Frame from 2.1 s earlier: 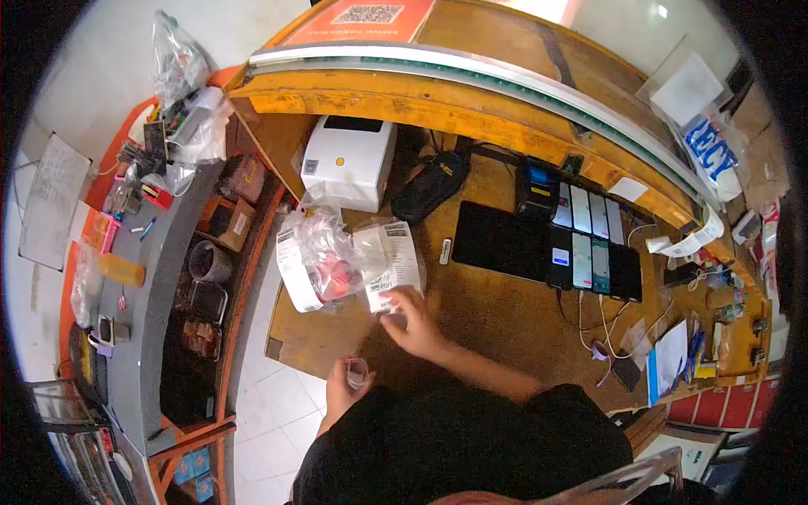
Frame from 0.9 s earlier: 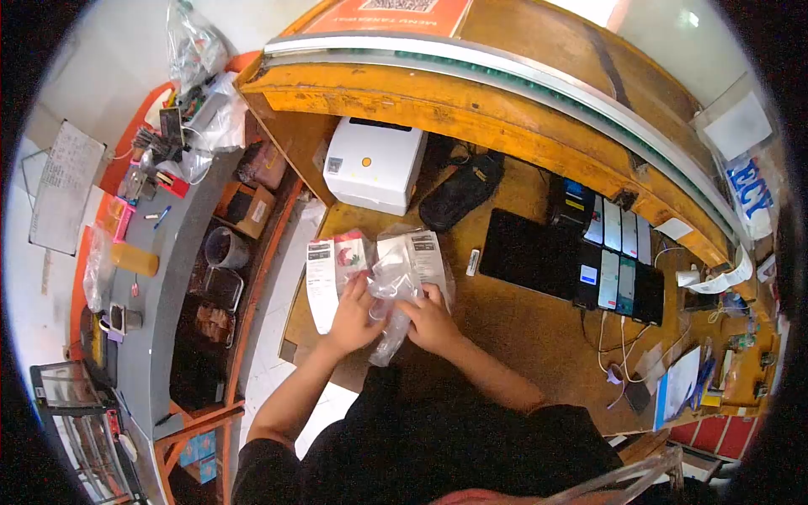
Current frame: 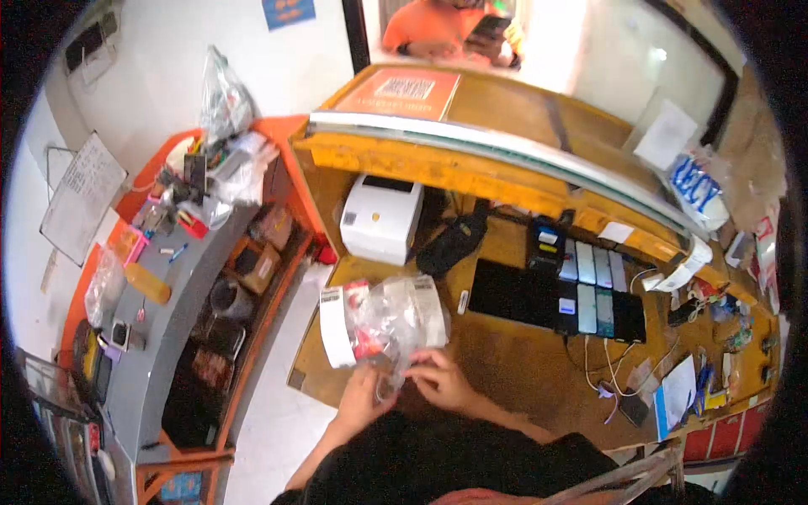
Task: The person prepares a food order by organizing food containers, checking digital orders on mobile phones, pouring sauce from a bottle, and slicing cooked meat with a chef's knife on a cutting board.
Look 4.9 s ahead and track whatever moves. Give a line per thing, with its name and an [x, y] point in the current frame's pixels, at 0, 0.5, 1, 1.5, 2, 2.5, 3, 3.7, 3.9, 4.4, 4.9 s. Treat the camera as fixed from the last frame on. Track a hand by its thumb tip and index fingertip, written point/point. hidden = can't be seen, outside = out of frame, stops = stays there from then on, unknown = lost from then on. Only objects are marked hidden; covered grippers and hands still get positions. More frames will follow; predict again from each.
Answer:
small clear plastic sauce pouch: [385, 389] [395, 418] [374, 429] [376, 421] [386, 407] [376, 385] [366, 362] [358, 360] [361, 359] [368, 360] [369, 362]
left hand: [393, 397]/[385, 377] [401, 424]/[396, 400] [383, 432]/[372, 405] [386, 425]/[370, 398] [393, 415]/[378, 395] [389, 395]/[375, 376] [381, 365]/[366, 346] [375, 357]/[365, 340] [377, 357]/[366, 339] [384, 357]/[374, 340] [383, 358]/[375, 341]
right hand: [418, 380]/[404, 374] [402, 423]/[394, 411] [378, 431]/[369, 418] [383, 417]/[377, 410] [395, 374]/[381, 362] [366, 442]/[326, 443] [375, 385]/[362, 367] [506, 105]/[500, 79] [504, 102]/[507, 69] [503, 101]/[516, 72] [505, 102]/[515, 76]

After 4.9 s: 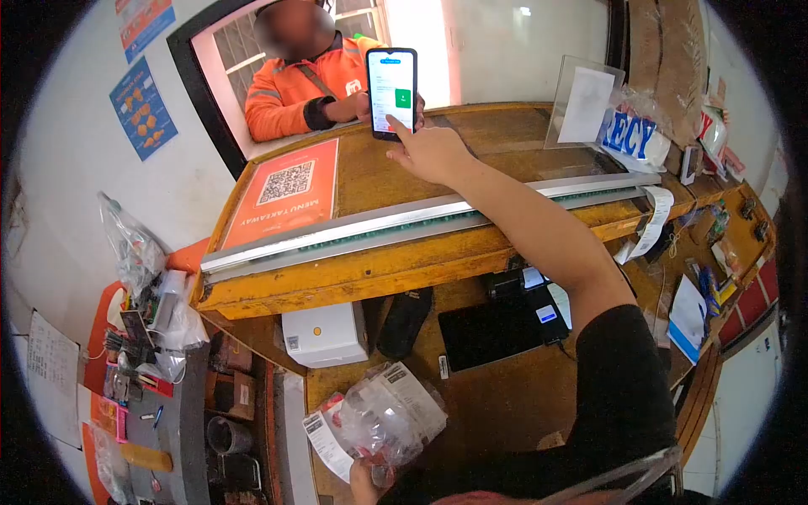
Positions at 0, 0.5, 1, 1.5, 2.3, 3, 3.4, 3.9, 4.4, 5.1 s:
small clear plastic sauce pouch: [381, 473] [378, 481] [370, 503] outside outside hidden hidden hidden hidden outside
plastic bag with red and green food box and receipt: [331, 433] [331, 433] [345, 438] [302, 436] [316, 178] [324, 180] stops
plastic bag with red and white food box and receipt: [398, 409] [398, 409] [398, 409] [398, 409] [398, 409] [389, 430] [363, 484] [368, 472] [468, 171] [439, 145]
left hand: [393, 463]/[377, 454] [386, 477]/[369, 468] [379, 497]/[362, 491] outside outside [380, 481]/[388, 469] [370, 493]/[375, 474] outside outside outside
right hand: [393, 156]/[394, 118] [357, 344]/[338, 325] [362, 444]/[347, 425] [309, 401]/[291, 389] [330, 129]/[343, 139] [392, 460]/[384, 457] outside outside/[451, 468] [506, 178]/[511, 173] outside

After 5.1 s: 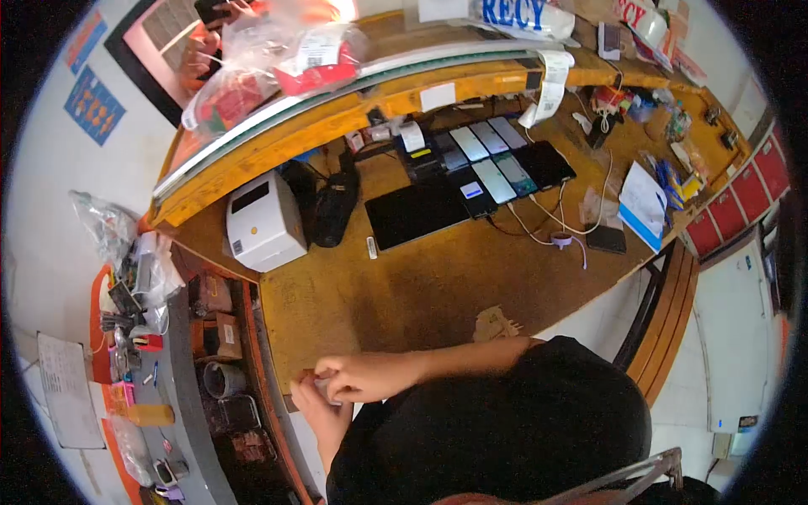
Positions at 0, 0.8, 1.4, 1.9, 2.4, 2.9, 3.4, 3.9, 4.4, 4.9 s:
small clear plastic sauce pouch: [328, 388] [265, 454] [209, 498] [153, 459] [122, 449] [119, 458] [116, 461] stops
translucent orange sauce bottle: [149, 414] [149, 414] [149, 414] [122, 425] [89, 426] [81, 437] [79, 443] [76, 445] stops
left hand: [345, 390]/[313, 373] [276, 453]/[244, 441] [212, 490]/[204, 494] [153, 451]/[148, 451] [120, 449]/[120, 437] [114, 458]/[115, 441] [110, 463]/[110, 443] [106, 462]/[105, 442] stops
right hand: [340, 402]/[344, 399] [270, 455]/[260, 451] [165, 435]/[150, 413] [130, 425]/[110, 418] [94, 426]/[90, 434] [87, 438]/[86, 449] [86, 444]/[87, 457] [80, 445]/[81, 456] stops

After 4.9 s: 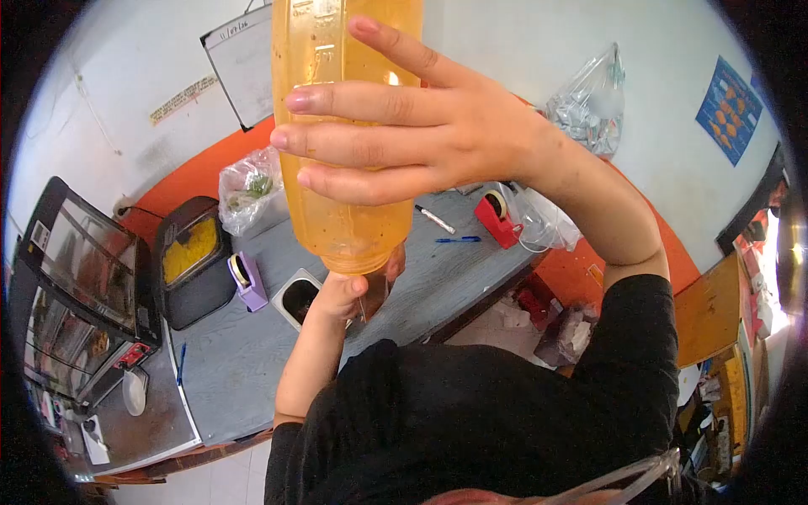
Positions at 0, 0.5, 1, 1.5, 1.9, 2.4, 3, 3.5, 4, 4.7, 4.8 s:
small clear plastic sauce pouch: [371, 297] [366, 292] [361, 288] [366, 282] [383, 278] [406, 294] [403, 302] [395, 318] [403, 178] hidden hidden
translucent orange sauce bottle: [347, 126] [330, 128] [321, 125] [346, 119] [410, 218] [423, 242] stops
small steel sauce pan with utensil: [298, 298] [298, 298] [298, 298] [298, 298] [298, 298] [298, 298] [298, 298] [298, 298] [298, 298] [298, 298] [317, 307]
right hand: [365, 151]/[328, 164] [357, 134]/[319, 151] [348, 139]/[312, 154] [362, 148]/[328, 158] [409, 248]/[422, 199] [403, 304]/[405, 272] [418, 281]/[407, 280] [397, 310]/[405, 309] [401, 162]/[415, 170] [450, 229]/[446, 212] [439, 260]/[446, 228]

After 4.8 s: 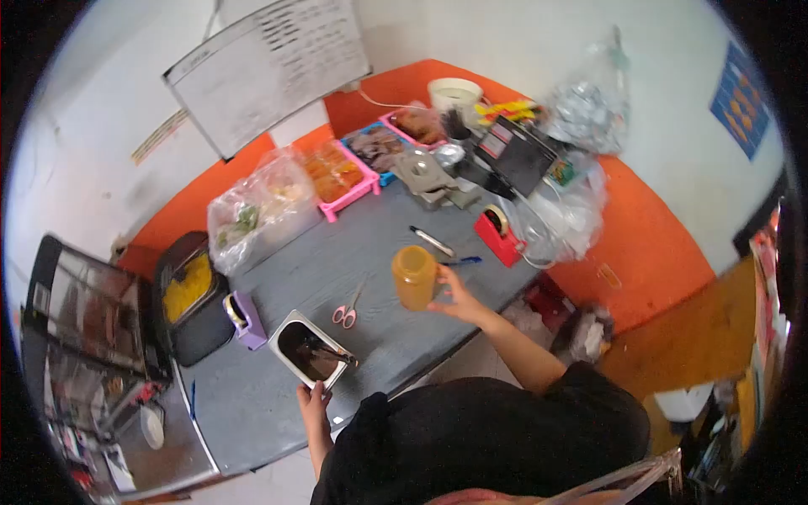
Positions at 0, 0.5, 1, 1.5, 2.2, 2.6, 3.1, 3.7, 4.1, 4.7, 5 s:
translucent orange sauce bottle: [414, 278] [431, 340] outside outside outside [701, 475] [662, 483] [659, 478] [662, 480] [671, 491] [674, 487]
small steel sauce pan with utensil: [311, 352] [328, 369] [460, 431] outside [642, 463] [643, 472] [654, 440] [648, 449] stops
left hand: [318, 382]/[313, 379] [314, 382]/[315, 379] [419, 418]/[424, 416] outside [625, 467]/[624, 465] [643, 473]/[641, 470] [632, 477]/[631, 466] outside/[659, 477] outside/[661, 481] outside/[680, 496] outside/[682, 492]
right hand: [432, 299]/[440, 259] [416, 357]/[455, 324] outside outside outside [684, 489]/[712, 467] [683, 469]/[680, 447] [686, 481]/[688, 475] unknown

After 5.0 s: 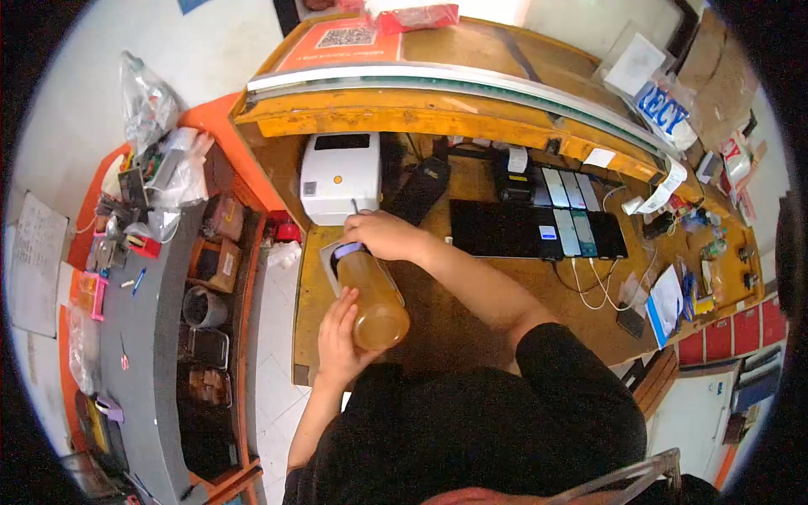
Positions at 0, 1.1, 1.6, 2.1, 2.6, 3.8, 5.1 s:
white printed order receipt: [518, 159] [556, 217] [490, 289] [505, 320] [533, 169] outside hidden
left hand: [387, 342]/[359, 305] [372, 376]/[329, 360] [487, 282]/[489, 266] [554, 342]/[560, 306] [504, 343]/[489, 312] outside outside
right hand: [361, 244]/[348, 243] [548, 220]/[541, 193] [519, 312]/[518, 298] [520, 302]/[504, 301] [539, 140]/[551, 112] outside unknown

